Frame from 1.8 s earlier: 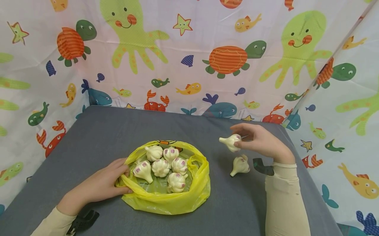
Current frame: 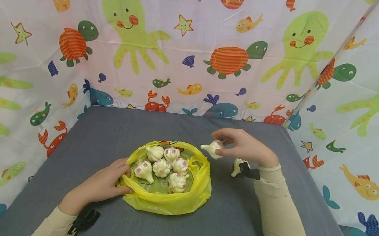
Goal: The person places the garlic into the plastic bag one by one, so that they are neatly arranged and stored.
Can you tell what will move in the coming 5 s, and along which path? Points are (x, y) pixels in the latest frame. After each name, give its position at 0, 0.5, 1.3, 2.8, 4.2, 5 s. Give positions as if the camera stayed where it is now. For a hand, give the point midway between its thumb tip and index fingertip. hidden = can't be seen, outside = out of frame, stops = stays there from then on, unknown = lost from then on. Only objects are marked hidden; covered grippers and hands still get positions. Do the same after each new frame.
white garlic bulb with purple marks: (214, 149) (208, 152) (197, 160) (190, 168) stops
right hand: (214, 145) (208, 148) (196, 156) (187, 163) (211, 153) (232, 154)

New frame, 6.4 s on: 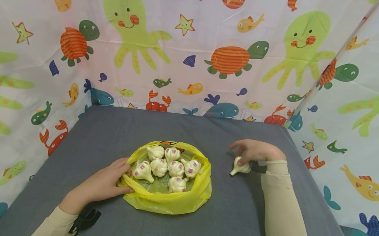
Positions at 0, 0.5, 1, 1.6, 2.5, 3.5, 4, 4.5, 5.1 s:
white garlic bulb with long stem: (241, 166) (241, 165) (240, 165) (237, 165) (235, 159) (231, 152) (228, 150) (225, 149) (223, 149)
right hand: (234, 157) (234, 156) (233, 156) (231, 157) (230, 151) (227, 145) (226, 143) (223, 142) (221, 144)

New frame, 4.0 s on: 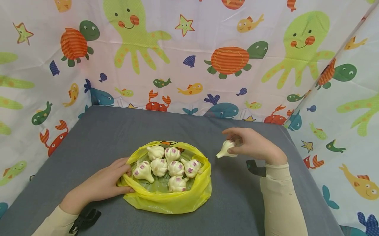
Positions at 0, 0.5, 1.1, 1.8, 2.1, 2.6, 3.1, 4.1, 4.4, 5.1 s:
white garlic bulb with long stem: (228, 149) (225, 148) (222, 148) (220, 149) (218, 150) (216, 151) (211, 153) (203, 159) (199, 159) (194, 162)
right hand: (225, 143) (223, 142) (221, 143) (218, 144) (217, 145) (213, 147) (209, 150) (200, 155) (198, 157) (192, 160)

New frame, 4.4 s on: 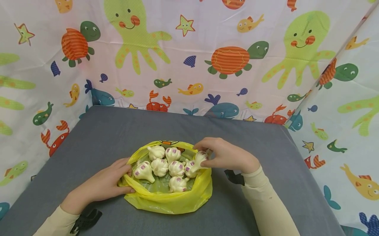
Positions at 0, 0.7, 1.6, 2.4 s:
white garlic bulb with long stem: (200, 159) (195, 162) (189, 168) (187, 171)
right hand: (199, 157) (192, 160) (185, 163) (182, 165)

